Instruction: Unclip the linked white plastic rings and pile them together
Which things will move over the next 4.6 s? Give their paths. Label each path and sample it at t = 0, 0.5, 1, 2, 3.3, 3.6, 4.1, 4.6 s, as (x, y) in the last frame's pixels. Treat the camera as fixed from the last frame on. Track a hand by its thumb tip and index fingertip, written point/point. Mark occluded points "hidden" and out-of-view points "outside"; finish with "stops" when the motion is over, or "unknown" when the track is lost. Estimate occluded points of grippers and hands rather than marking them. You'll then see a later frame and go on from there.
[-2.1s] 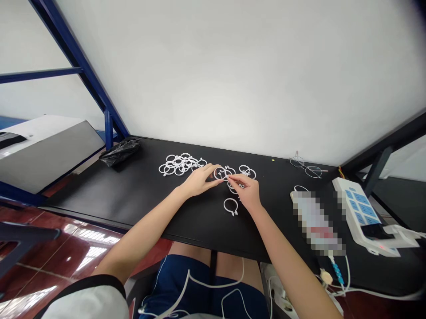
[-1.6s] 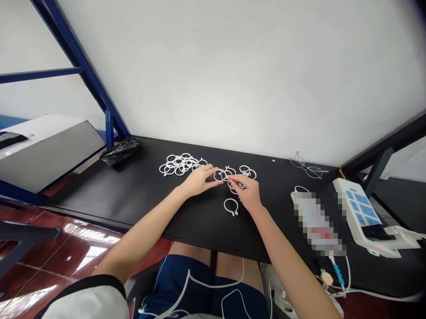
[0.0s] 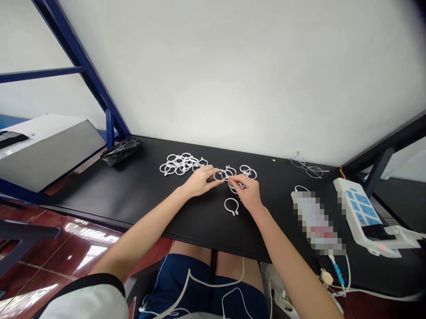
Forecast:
white plastic ring: (220, 175) (220, 176) (220, 175) (219, 178) (184, 158) (186, 159) (185, 159) hidden
left hand: (223, 182)/(221, 174) (223, 182)/(220, 175) (223, 181)/(221, 172) (223, 184)/(213, 183) (190, 158)/(187, 152) (193, 162)/(190, 156) stops

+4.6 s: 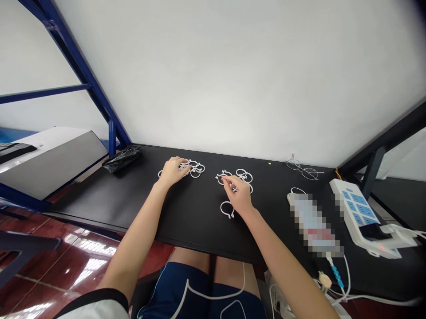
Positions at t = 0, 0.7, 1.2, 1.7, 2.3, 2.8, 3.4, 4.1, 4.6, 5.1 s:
white plastic ring: (222, 179) (222, 179) (223, 177) (223, 176) (220, 176) (221, 178) (214, 175) (216, 176) stops
left hand: (191, 165)/(188, 164) (211, 175)/(215, 172) (217, 178)/(220, 176) (220, 176)/(220, 170) (223, 180)/(222, 175) (224, 183)/(226, 172) (222, 181)/(222, 179) (221, 176)/(223, 171) (222, 184)/(222, 170) (221, 182)/(222, 168)
right hand: (225, 180)/(219, 179) (240, 173)/(235, 171) (238, 174)/(234, 170) (229, 179)/(226, 174) (225, 180)/(220, 177) (225, 181)/(226, 181) (228, 177)/(228, 179) (222, 180)/(222, 179) (228, 176)/(226, 174) (230, 178)/(224, 176)

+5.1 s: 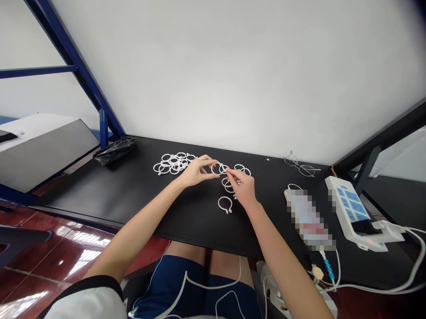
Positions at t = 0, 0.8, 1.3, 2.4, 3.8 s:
white plastic ring: (217, 168) (217, 169) (216, 169) (217, 170) (164, 161)
left hand: (219, 177)/(221, 163) (220, 178)/(221, 165) (220, 178)/(221, 166) (220, 177)/(221, 165) (174, 161)/(169, 154)

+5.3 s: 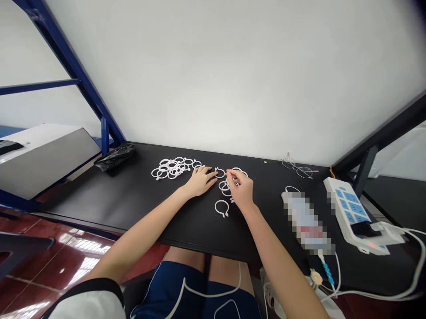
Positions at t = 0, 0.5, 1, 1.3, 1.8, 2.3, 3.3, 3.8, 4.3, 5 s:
left hand: (216, 179)/(218, 173) (213, 177)/(212, 169) (214, 181)/(214, 179) (213, 180)/(211, 181) (216, 169)/(216, 175) (214, 167)/(214, 173) (219, 177)/(220, 172) (219, 175)/(220, 167) (218, 182)/(218, 173) (218, 183)/(217, 175)

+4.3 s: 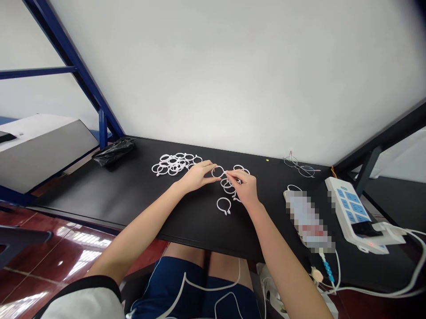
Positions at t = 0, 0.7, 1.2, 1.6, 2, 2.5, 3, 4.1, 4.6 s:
white plastic ring: (218, 172) (218, 173) (217, 173) (217, 172) (217, 171) (218, 173) (215, 173) (178, 159) hidden
left hand: (221, 179)/(220, 170) (220, 180)/(219, 172) (221, 181)/(219, 173) (221, 180)/(220, 169) (220, 179)/(219, 167) (220, 181)/(221, 167) (220, 178)/(223, 168) (189, 158)/(185, 158) (188, 160)/(184, 160)
right hand: (228, 174)/(224, 174) (227, 176)/(224, 176) (228, 176)/(224, 177) (227, 175)/(225, 172) (227, 175)/(224, 173) (227, 175)/(224, 176) (226, 175)/(223, 176) (244, 170)/(240, 168) (242, 172)/(239, 169)

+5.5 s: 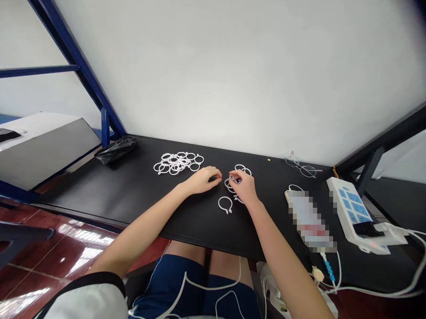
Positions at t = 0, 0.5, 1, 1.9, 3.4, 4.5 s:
white plastic ring: (229, 183) (229, 183) (227, 181) (221, 170) (220, 167) (222, 174)
left hand: (221, 180)/(222, 181) (223, 188)/(227, 183) (226, 189)/(227, 182) (224, 176)/(225, 166) (224, 172)/(225, 166) (225, 177)/(225, 172)

